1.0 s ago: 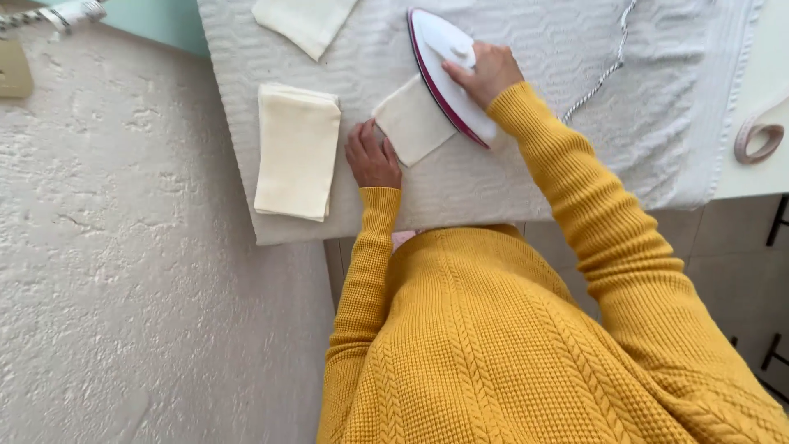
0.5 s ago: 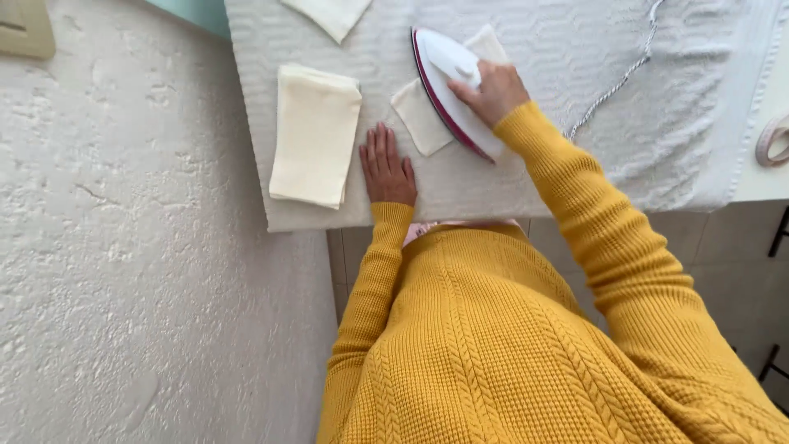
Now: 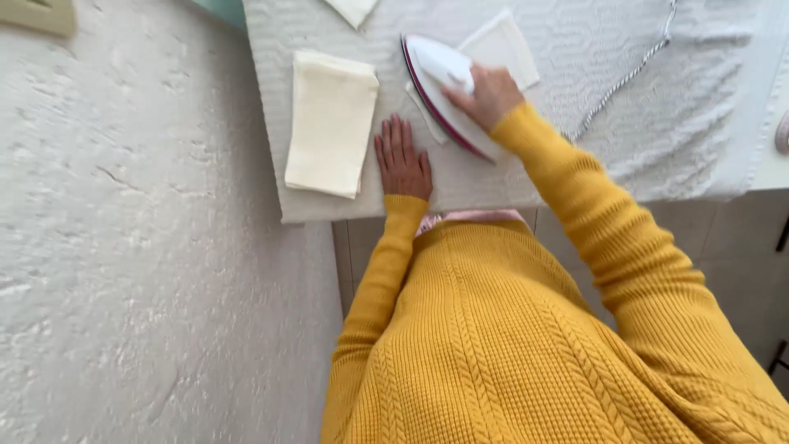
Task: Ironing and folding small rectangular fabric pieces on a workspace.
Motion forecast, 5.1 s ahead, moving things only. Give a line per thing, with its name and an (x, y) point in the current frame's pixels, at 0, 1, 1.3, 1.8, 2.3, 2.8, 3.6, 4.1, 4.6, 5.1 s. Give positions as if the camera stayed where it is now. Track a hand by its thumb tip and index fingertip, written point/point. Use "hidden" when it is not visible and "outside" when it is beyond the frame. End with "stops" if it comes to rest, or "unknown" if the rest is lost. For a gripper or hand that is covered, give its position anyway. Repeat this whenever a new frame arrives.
white and magenta iron: (451, 95) (439, 97) (441, 94) (435, 77) (479, 67) (500, 49) (507, 27) (524, 41) (596, 10) (590, 29)
cream fabric piece: (491, 64) (491, 64) (491, 64) (491, 64) (491, 64) (491, 64) (491, 64) (491, 64) (477, 32) (441, 76)
left hand: (423, 149)/(402, 120) (423, 146)/(396, 116) (423, 143)/(397, 113) (424, 145)/(397, 114) (444, 102)/(430, 65) (455, 89)/(432, 52) (471, 73)/(456, 35) (469, 73)/(453, 33) (478, 52)/(462, 33) (464, 116)/(446, 91)
right hand: (444, 89)/(465, 70) (434, 91)/(458, 77) (436, 89)/(463, 78) (430, 70)/(460, 64) (475, 53)/(503, 51) (496, 34)/(522, 34) outside (519, 24)/(542, 28) outside (477, 121)/(474, 95)

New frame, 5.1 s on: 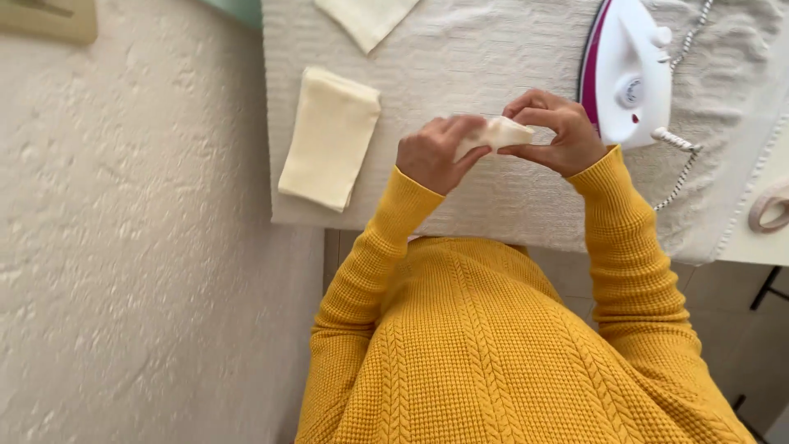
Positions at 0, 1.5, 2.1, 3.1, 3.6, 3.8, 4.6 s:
cream fabric piece: (496, 134) (315, 138) (303, 115) stops
cream fabric piece: (367, 17) (367, 17) outside (449, 144) (448, 151) (442, 156) (456, 155)
stack of cream fabric pieces: (329, 138) (324, 140) (303, 118) stops
left hand: (491, 150)/(478, 124) (314, 166)/(287, 169) (289, 151)/(246, 143) (414, 161)/(389, 143) (392, 158)/(379, 154) (401, 158)/(387, 157) (406, 158)/(395, 161)
right hand: (502, 156)/(503, 130) (327, 100)/(332, 72) (345, 5)/outside (490, 136)/(499, 128) (504, 132)/(505, 128) (467, 157)/(474, 156) (464, 224)/(472, 220)

